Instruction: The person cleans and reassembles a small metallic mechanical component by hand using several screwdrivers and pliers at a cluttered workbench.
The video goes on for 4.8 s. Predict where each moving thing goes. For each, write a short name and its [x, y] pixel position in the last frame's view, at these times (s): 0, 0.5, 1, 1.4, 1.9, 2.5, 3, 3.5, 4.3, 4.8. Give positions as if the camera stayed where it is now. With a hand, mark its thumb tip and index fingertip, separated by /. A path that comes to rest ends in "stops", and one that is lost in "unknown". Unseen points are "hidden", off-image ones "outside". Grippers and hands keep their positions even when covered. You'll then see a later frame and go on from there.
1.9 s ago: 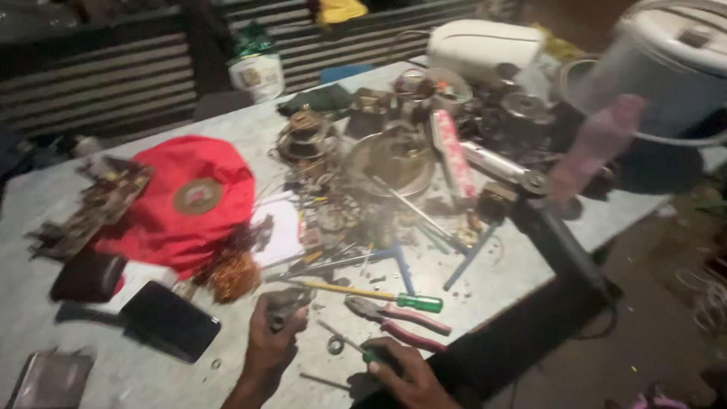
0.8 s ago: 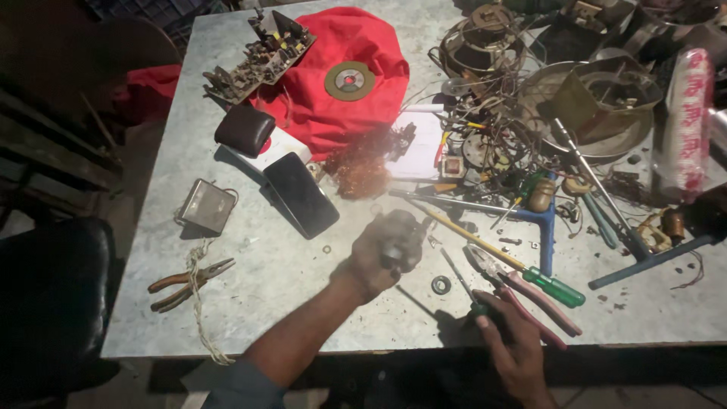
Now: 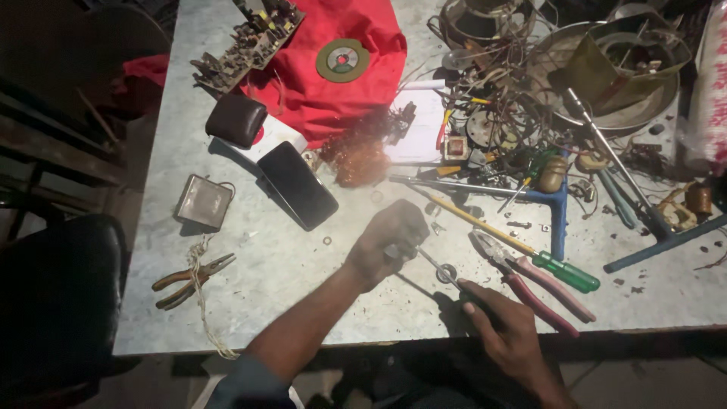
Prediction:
small grey metal mechanical component: [404, 233] [406, 229] [408, 230] [411, 231] [410, 229] [413, 216] [419, 218] [424, 219] hidden hidden
green-handled screwdriver with steel shaft: [458, 285] [457, 288] [465, 294] [460, 286] [472, 287] [481, 269] [489, 267] [534, 269] hidden hidden
left hand: [402, 232]/[412, 227] [405, 230]/[417, 228] [419, 239]/[421, 232] [421, 242]/[425, 236] [415, 235]/[423, 229] [409, 216]/[413, 197] [413, 212]/[426, 208] [433, 207]/[436, 221] unknown
right hand: [469, 309]/[467, 284] [468, 310]/[463, 286] [475, 309]/[465, 284] [484, 326]/[458, 282] [483, 327]/[481, 289] [487, 289]/[496, 256] [496, 275]/[496, 258] [532, 305]/[518, 258] [512, 250]/[516, 245] [515, 263]/[501, 234]

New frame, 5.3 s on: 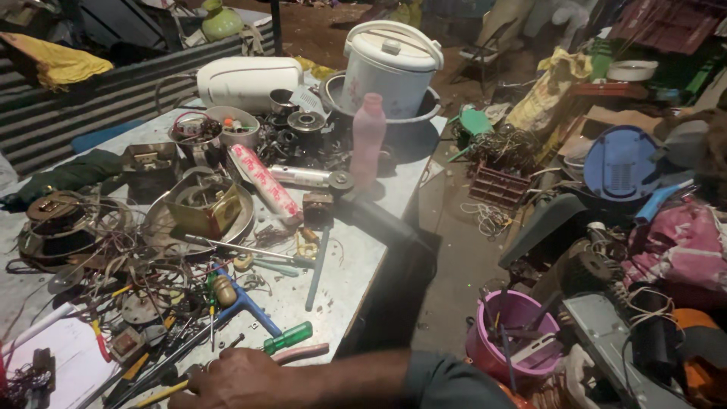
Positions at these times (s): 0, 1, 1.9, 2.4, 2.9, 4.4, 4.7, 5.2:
green-handled screwdriver with steel shaft: hidden [160, 406] [173, 378] stops
right hand: [203, 405]/[186, 398] outside outside outside unknown

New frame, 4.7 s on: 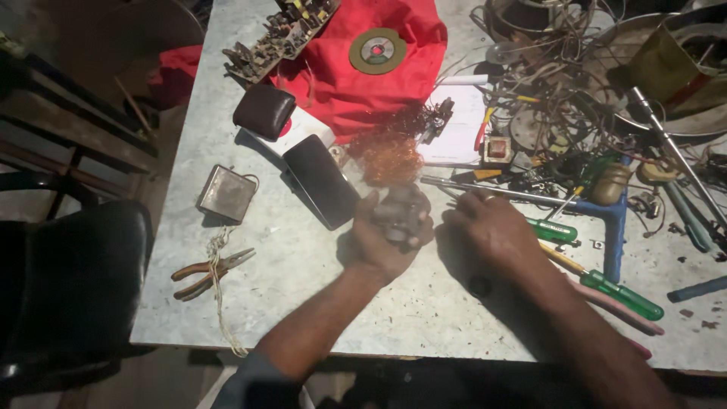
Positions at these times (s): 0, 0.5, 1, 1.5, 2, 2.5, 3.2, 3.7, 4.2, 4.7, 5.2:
small grey metal mechanical component: [399, 216] [403, 215] [404, 218] [408, 222] [415, 217] [409, 221] [425, 222] [428, 222] [439, 209] [423, 206] [415, 220]
left hand: [369, 190]/[410, 189] [374, 190]/[414, 191] [375, 188]/[415, 195] [374, 192]/[420, 200] [402, 205]/[425, 196] [380, 197]/[425, 204] [410, 195]/[446, 200] [412, 200]/[446, 203] [423, 195]/[438, 186] [398, 191]/[418, 176] [399, 191]/[416, 187]
right hand: [457, 241]/[453, 229] [472, 241]/[469, 228] [484, 220]/[477, 204] [495, 217]/[493, 196] outside/[716, 86] outside/[710, 134] [725, 276]/[680, 258] [600, 297]/[606, 281] [608, 313]/[617, 293] [640, 313]/[650, 283] [544, 247]/[545, 213]

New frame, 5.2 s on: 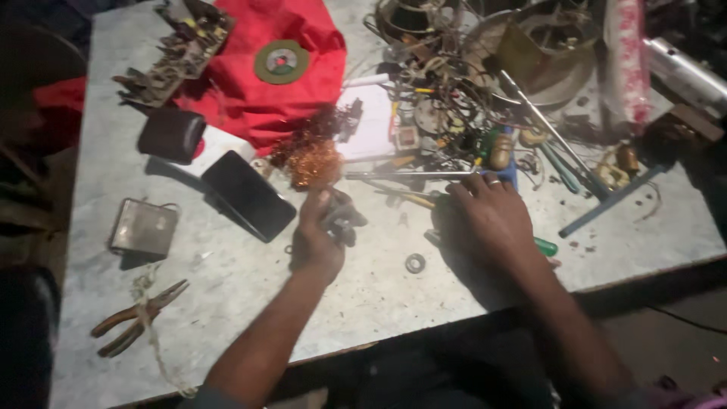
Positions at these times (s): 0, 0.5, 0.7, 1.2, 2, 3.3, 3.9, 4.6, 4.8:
green-handled screwdriver with steel shaft: [441, 211] [448, 222] [408, 276] [401, 275] [407, 283] [403, 278] [407, 274] [419, 263] [419, 258]
left hand: [319, 193]/[335, 186] [320, 196]/[330, 184] [320, 198]/[333, 184] [316, 201]/[329, 200] [325, 216]/[330, 207] [320, 214]/[325, 210] [320, 216]/[322, 209] [324, 202]/[336, 202] [327, 200]/[335, 201]
right hand: [456, 219]/[451, 189] [462, 237]/[459, 217] [425, 292]/[419, 264] [412, 295]/[400, 267] [415, 291]/[403, 277] [417, 297]/[409, 265] [418, 283]/[413, 265] [430, 282]/[428, 252] [434, 279]/[429, 254]

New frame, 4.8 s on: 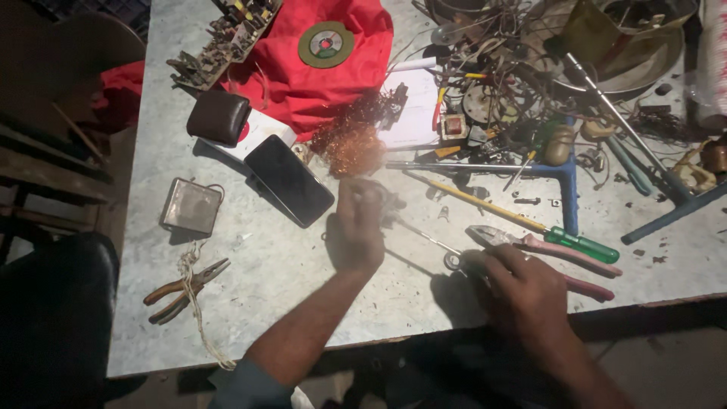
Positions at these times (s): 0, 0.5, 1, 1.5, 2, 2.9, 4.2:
small grey metal mechanical component: [382, 207] [383, 206] [386, 198] [379, 198] [374, 203] [383, 207] [401, 200]
green-handled screwdriver with steel shaft: [461, 256] [474, 245] [480, 241] [470, 236] [469, 246] [505, 225] [505, 225]
left hand: [369, 189]/[377, 191] [388, 186]/[383, 194] [388, 181]/[386, 187] [377, 179]/[377, 184] [375, 189]/[368, 192] [384, 203]/[389, 192] [387, 179]/[397, 190]
right hand: [476, 279]/[473, 253] [489, 261]/[487, 230] [488, 260]/[490, 237] [499, 256]/[484, 233] [480, 260]/[478, 240] [424, 230]/[422, 218] [547, 212]/[552, 200]

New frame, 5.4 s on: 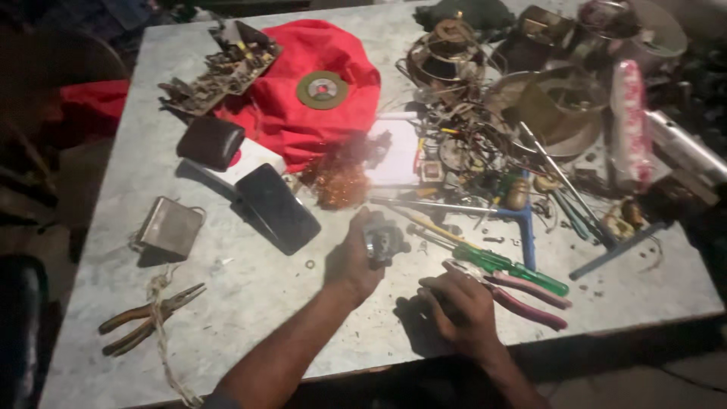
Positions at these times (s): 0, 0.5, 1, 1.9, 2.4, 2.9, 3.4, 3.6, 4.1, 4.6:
small grey metal mechanical component: [383, 242] [377, 246] [383, 246] [411, 250] [424, 249] [429, 245] [431, 244] [433, 245] [437, 251] [433, 256]
left hand: [365, 215]/[379, 215] [361, 220]/[388, 224] [358, 218]/[387, 218] [392, 226]/[421, 223] [404, 238]/[425, 210] [420, 244]/[428, 213] [414, 241]/[424, 227] [416, 247]/[425, 226] [433, 275]/[428, 227] [428, 275]/[423, 228]
right hand: [425, 296]/[424, 284] [419, 295]/[420, 282] [417, 295]/[420, 281] [423, 280]/[429, 235] [428, 278]/[441, 224] [448, 254]/[431, 241] [458, 247]/[428, 256] [460, 248]/[425, 252] [462, 259]/[442, 238] [451, 273]/[446, 241]

